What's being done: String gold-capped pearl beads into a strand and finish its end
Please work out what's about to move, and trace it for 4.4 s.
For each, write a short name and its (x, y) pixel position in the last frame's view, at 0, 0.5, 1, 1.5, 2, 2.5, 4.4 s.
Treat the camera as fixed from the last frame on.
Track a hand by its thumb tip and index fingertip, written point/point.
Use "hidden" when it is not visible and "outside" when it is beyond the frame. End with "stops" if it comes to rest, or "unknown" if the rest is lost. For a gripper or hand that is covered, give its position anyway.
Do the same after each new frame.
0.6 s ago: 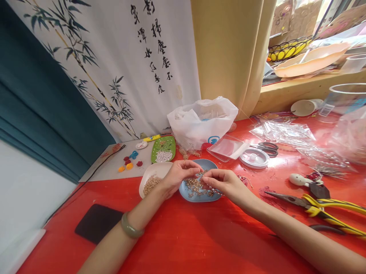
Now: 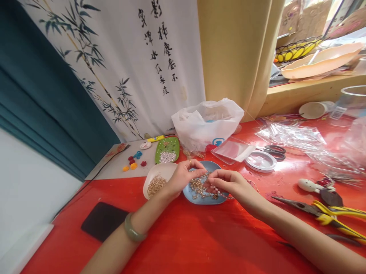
left hand: (207, 171)/(204, 172) (171, 145)/(174, 148) (158, 159)/(166, 154) (162, 157)/(168, 153) (161, 146)/(164, 145) (165, 144)/(164, 141) unknown
right hand: (208, 179)/(211, 184) (205, 177)/(209, 185) (205, 176)/(210, 185) (207, 175)/(210, 183) (206, 175)/(210, 183) (206, 175)/(210, 184) (213, 172)/(213, 177)

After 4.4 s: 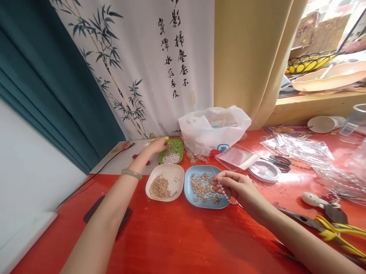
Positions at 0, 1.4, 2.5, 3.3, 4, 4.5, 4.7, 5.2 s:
right hand: (217, 177)/(217, 182) (218, 178)/(218, 181) (216, 178)/(216, 183) (216, 178)/(217, 183) (217, 178)/(217, 183) (216, 183)/(217, 189) stops

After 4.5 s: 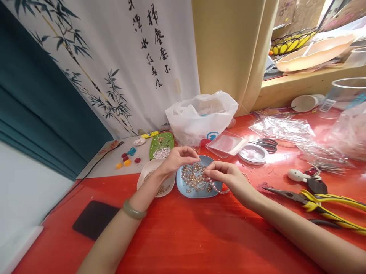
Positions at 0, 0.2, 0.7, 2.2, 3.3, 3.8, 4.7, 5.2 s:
left hand: (200, 161)/(198, 159) (201, 164)/(199, 160) (202, 167)/(200, 163) (200, 167)/(199, 162) (183, 161)/(185, 159) (190, 163)/(192, 164) (193, 164)/(193, 165) (201, 162)/(201, 159)

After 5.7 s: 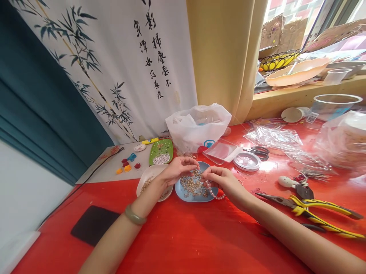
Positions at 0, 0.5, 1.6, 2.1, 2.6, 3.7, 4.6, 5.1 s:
left hand: (199, 169)/(199, 167) (199, 168)/(199, 166) (199, 168)/(198, 167) (197, 165)/(199, 165) (200, 167)/(199, 168) (178, 149)/(179, 150) unknown

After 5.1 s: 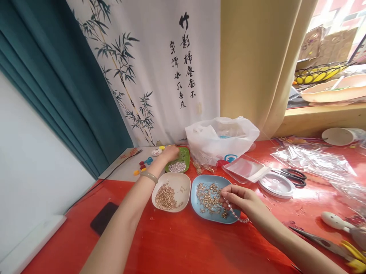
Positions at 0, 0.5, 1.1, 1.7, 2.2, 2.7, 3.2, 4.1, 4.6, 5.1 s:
pearl bead strand: (234, 215) (239, 215) (240, 210) (238, 213) (239, 214) (237, 213) (237, 213) (237, 211) (242, 221) (228, 218)
left hand: (181, 154)/(180, 151) (194, 160)/(193, 161) (213, 182)/(211, 183) (212, 185)/(211, 185) (212, 184)/(212, 185) (212, 185)/(212, 185) (213, 184)/(212, 184) (216, 182)/(214, 181) (236, 198)/(233, 195) (227, 191)/(224, 189)
right hand: (221, 191)/(223, 199) (224, 191)/(227, 199) (227, 194)/(231, 201) (226, 196)/(228, 203) (225, 196)/(229, 204) (225, 197)/(228, 205) (224, 194)/(227, 203) (225, 190)/(225, 198) (233, 185)/(230, 190) (240, 178)/(234, 181)

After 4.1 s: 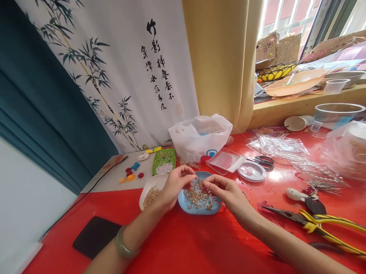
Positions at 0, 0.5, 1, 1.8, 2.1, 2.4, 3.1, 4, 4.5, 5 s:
pearl bead strand: (215, 199) (217, 208) (203, 208) (195, 211) (195, 214) (193, 212) (187, 209) (191, 218) (186, 213) (184, 214)
left hand: (197, 177)/(196, 175) (211, 188)/(210, 186) (201, 183)/(200, 182) (209, 191)/(213, 195) (209, 190)/(213, 194) (207, 187)/(209, 187) (203, 186)/(205, 190) (201, 190)/(202, 192) (203, 191)/(204, 193) (202, 190)/(204, 194)
right hand: (203, 183)/(204, 190) (208, 177)/(207, 182) (213, 169)/(209, 173) (211, 173)/(208, 174) (210, 174)/(213, 182) (209, 174)/(212, 181) (211, 178)/(212, 186) (214, 190)/(214, 198) (215, 191)/(217, 204) (214, 190)/(217, 203)

